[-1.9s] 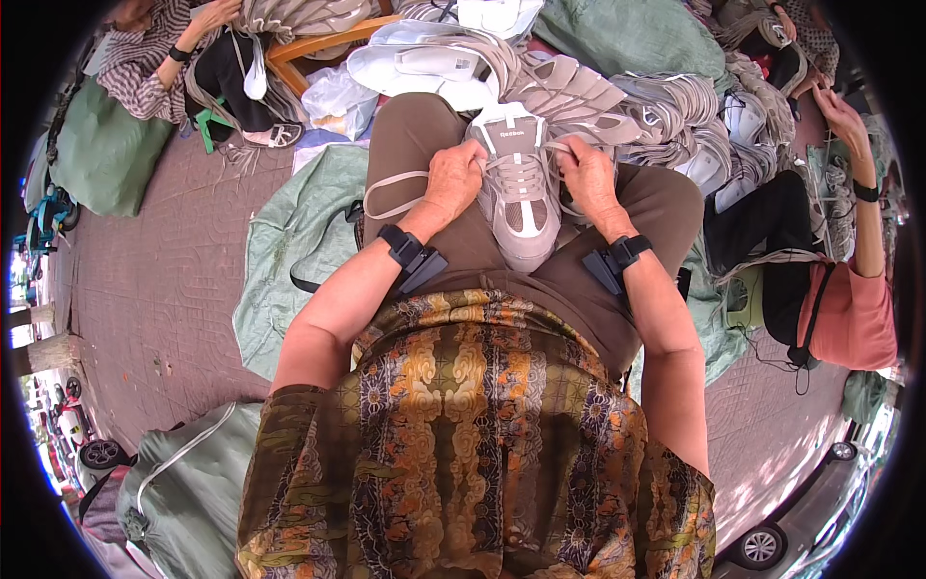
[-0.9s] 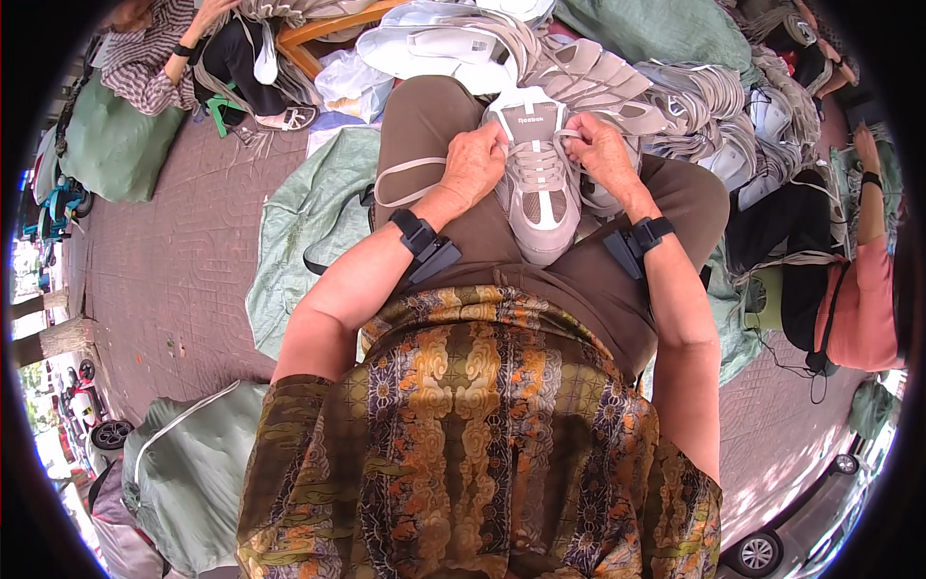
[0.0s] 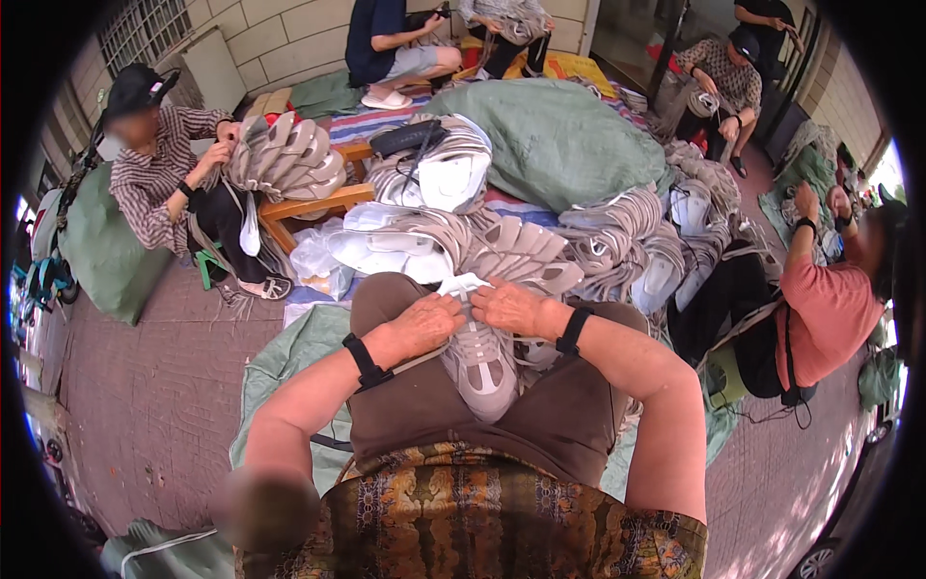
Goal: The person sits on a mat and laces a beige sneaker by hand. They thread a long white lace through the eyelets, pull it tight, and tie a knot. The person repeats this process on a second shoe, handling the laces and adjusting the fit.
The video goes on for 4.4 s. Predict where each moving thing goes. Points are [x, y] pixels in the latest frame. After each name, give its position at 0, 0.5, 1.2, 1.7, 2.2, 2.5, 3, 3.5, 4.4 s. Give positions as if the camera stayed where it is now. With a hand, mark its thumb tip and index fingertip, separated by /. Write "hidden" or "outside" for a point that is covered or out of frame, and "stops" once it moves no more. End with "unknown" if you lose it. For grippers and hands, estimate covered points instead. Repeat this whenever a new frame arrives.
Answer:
long pale beige shoelace: [475, 339] [457, 333] [458, 330] [457, 334] [463, 335] [469, 343] [476, 332] [476, 332] [478, 325]
left hand: [448, 328]/[450, 326] [428, 326]/[435, 328] [436, 330]/[436, 324] [447, 311]/[442, 309] [449, 312]/[451, 310] [484, 395]/[481, 391] [460, 204]/[456, 162] [441, 327]/[437, 321] [446, 306]/[446, 297]
right hand: [490, 318]/[488, 315] [475, 313]/[476, 310] [452, 319]/[467, 312] [469, 315]/[465, 308] [456, 302]/[461, 300] [445, 310]/[450, 314] [500, 241]/[500, 245] [504, 324]/[503, 315] [515, 304]/[516, 307]

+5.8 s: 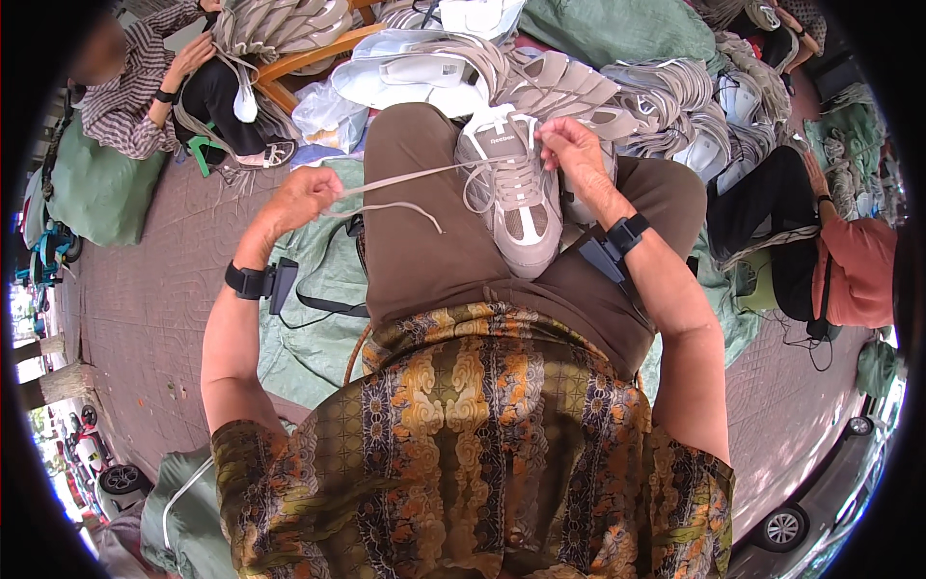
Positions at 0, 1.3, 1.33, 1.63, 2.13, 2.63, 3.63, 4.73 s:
left hand: [331, 197]/[336, 199] [485, 170]/[478, 168] [486, 171]/[480, 169] [483, 170]/[481, 162] [476, 181]/[485, 164] [454, 174]/[459, 157] [333, 195]/[335, 189] [268, 235]/[268, 235]
right hand: [545, 134]/[540, 134] [531, 152]/[536, 150] [532, 151]/[537, 149] [561, 140]/[566, 137] [635, 120]/[641, 120] [647, 120]/[648, 109] [701, 118]/[701, 119] [669, 176]/[663, 160]

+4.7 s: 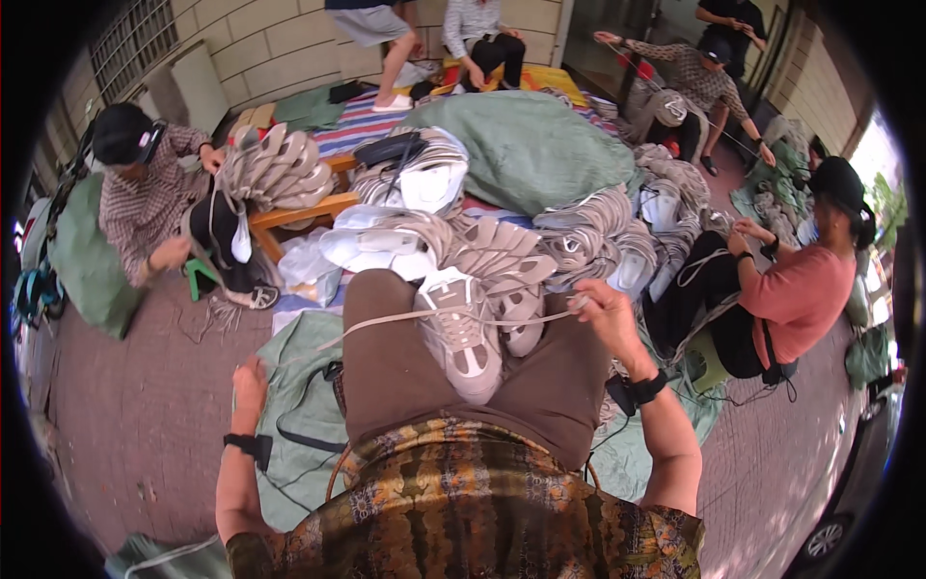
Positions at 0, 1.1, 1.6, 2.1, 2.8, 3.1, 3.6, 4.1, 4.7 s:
left hand: [258, 366]/[258, 366] [420, 315]/[426, 309] [418, 310]/[423, 305] [421, 317]/[425, 313] [431, 312]/[432, 304] [418, 318]/[430, 298] [429, 322]/[434, 311] [432, 321]/[434, 314] [434, 315]/[433, 312]
right hand: [581, 300]/[574, 289] [485, 291]/[484, 292] [483, 298]/[485, 296] [483, 296]/[484, 293] [487, 297]/[483, 293] [496, 293]/[489, 286] [475, 297]/[468, 297] [477, 306]/[476, 308] [479, 304]/[477, 303]

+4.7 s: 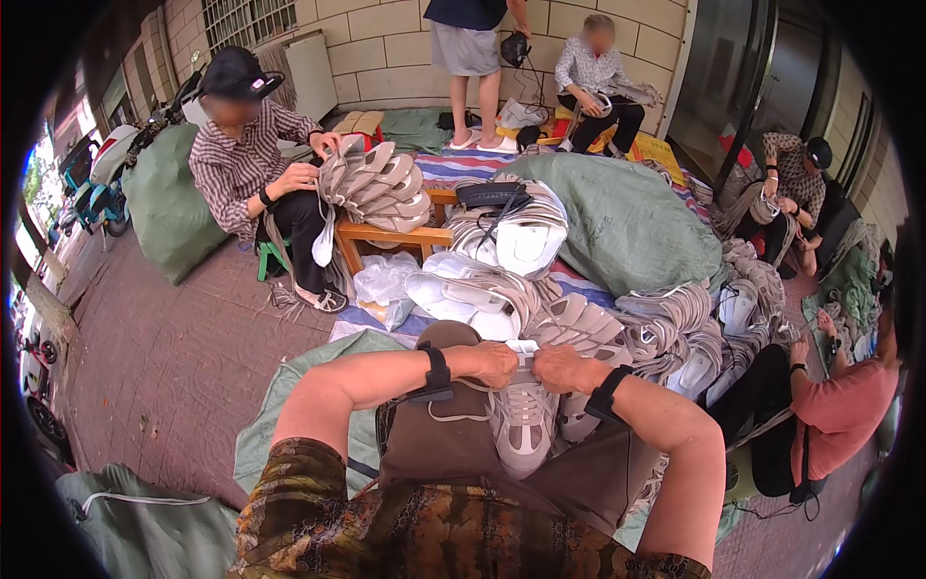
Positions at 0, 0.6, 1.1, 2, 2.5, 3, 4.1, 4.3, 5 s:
left hand: [500, 378]/[500, 375] [502, 384]/[510, 374] [545, 495]/[551, 490] [504, 378]/[499, 377] [500, 374]/[494, 374] [428, 369]/[421, 377] [504, 393]/[497, 385] [499, 384]/[495, 379] [488, 372]/[491, 368]
right hand: [547, 379]/[545, 377] [531, 366]/[529, 368] [442, 381]/[449, 386] [560, 415]/[565, 408] [577, 392]/[581, 391] [558, 366]/[561, 363] [555, 394]/[558, 394] [560, 373]/[561, 370] [530, 377]/[530, 373]

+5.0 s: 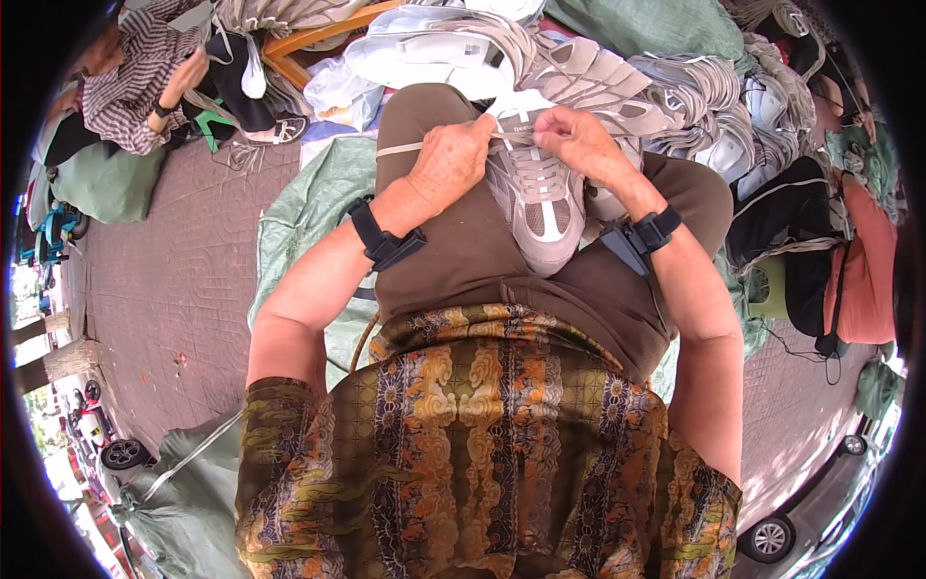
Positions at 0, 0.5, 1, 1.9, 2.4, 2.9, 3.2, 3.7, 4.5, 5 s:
left hand: [483, 139]/[486, 134] [498, 156]/[502, 153] [488, 160]/[499, 150] [492, 165]/[502, 155] [496, 155]/[506, 140] [473, 145]/[480, 128] [459, 145]/[468, 134] [435, 142]/[433, 147] [428, 135]/[429, 126] [413, 135]/[418, 124]
right hand: [541, 139]/[540, 135] [531, 121]/[531, 120] [536, 142]/[540, 137] [657, 120]/[648, 110] [673, 85]/[675, 77] [635, 108]/[627, 94] [555, 127]/[551, 117] [564, 117]/[565, 109] [576, 147]/[571, 134] [553, 130]/[558, 134]

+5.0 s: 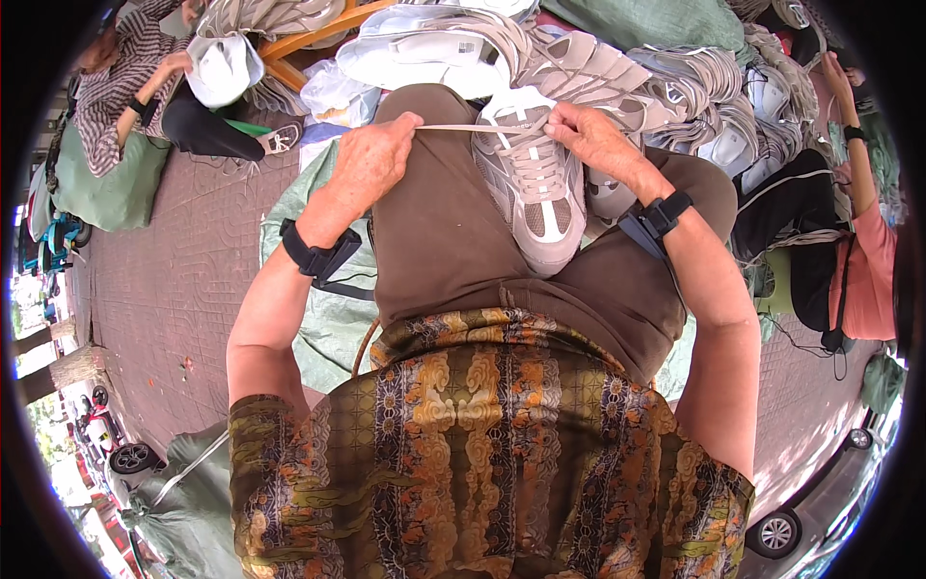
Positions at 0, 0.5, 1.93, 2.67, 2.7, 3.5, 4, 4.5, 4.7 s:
left hand: [408, 137]/[412, 126] [350, 161]/[350, 159] [315, 153]/[317, 143] [472, 129]/[478, 125] [472, 129]/[478, 123] [475, 134]/[483, 120] [485, 139]/[495, 121] [477, 135]/[486, 117] [477, 138]/[487, 121]
right hand: [551, 128]/[557, 131] [566, 123]/[550, 108] [756, 146]/[754, 140] [568, 121]/[574, 125] stops

